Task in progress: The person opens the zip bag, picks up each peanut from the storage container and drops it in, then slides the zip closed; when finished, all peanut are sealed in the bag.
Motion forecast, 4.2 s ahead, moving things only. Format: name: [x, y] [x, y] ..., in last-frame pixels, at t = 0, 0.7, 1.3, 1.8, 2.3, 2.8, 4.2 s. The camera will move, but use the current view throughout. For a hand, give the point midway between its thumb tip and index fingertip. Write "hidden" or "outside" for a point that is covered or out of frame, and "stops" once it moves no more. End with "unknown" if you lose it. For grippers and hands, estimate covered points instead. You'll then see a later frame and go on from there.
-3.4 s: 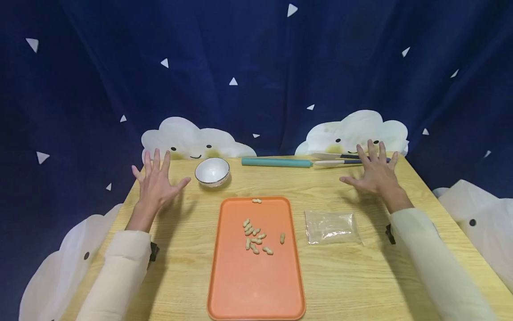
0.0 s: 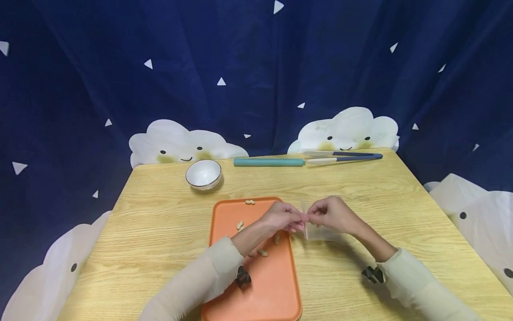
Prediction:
clear zip bag: [324, 225] [322, 225] [321, 222] [321, 225] [318, 225] [317, 221] [314, 219]
left hand: [307, 218] [308, 221] [304, 215] [303, 215] [302, 223] [301, 223] [255, 208]

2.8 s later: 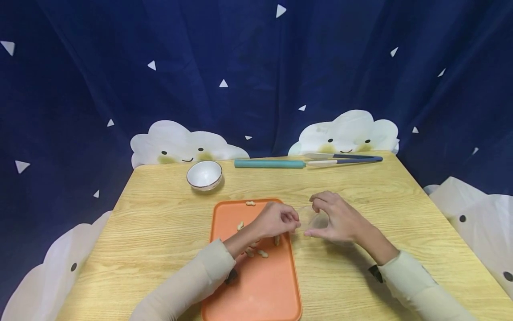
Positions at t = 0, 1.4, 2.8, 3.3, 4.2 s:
peanut in shell: [240, 226] [240, 226] [253, 210] [285, 207] hidden
left hand: [302, 224] [256, 209] [257, 212] [285, 207] [289, 208]

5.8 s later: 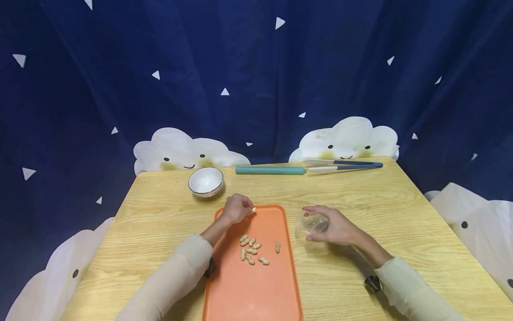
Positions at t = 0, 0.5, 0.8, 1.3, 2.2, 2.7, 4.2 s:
peanut in shell: [253, 210] [277, 206] [294, 212] [311, 223] hidden hidden hidden
peanut in shell: [243, 238] [243, 238] hidden hidden hidden [244, 237] [291, 215]
left hand: [256, 210] [279, 205] [295, 211] [308, 220] [260, 226] [247, 237] [295, 215]

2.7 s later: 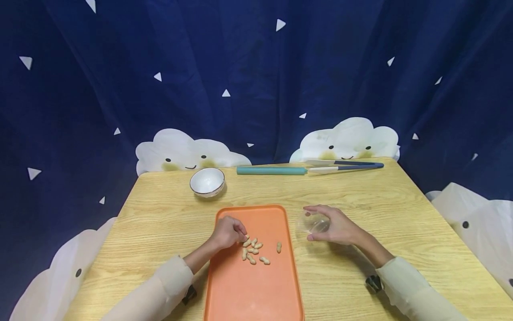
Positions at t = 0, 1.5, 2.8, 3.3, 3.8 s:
peanut in shell: [245, 237] [292, 215] hidden hidden hidden
left hand: [248, 236] [295, 215] [259, 226] [249, 241] [248, 235]

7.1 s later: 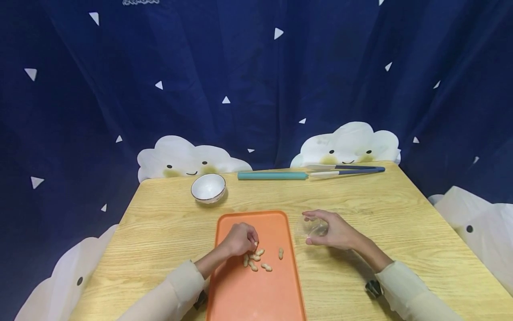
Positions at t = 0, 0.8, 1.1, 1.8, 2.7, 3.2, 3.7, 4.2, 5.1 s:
peanut in shell: [256, 244] [279, 222] [294, 221] hidden hidden hidden hidden hidden hidden
peanut in shell: [260, 252] [260, 252] [260, 252] [260, 252] [260, 252] [261, 250] [269, 234] [292, 223] hidden
left hand: [258, 244] [282, 222] [296, 220] [290, 220] [262, 246] [263, 250] [272, 234] [295, 222] [288, 224]

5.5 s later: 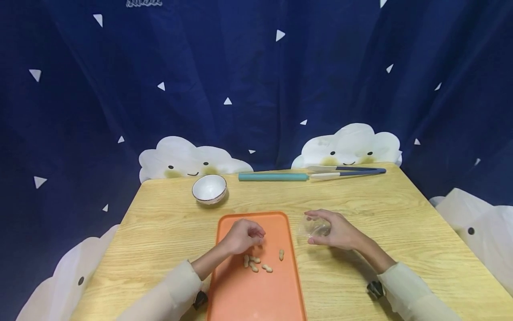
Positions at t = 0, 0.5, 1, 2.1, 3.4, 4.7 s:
peanut in shell: [246, 261] [246, 262] [246, 262] [296, 220] hidden hidden
left hand: [266, 237] [252, 255] [250, 257] [296, 219] [266, 232] [257, 251]

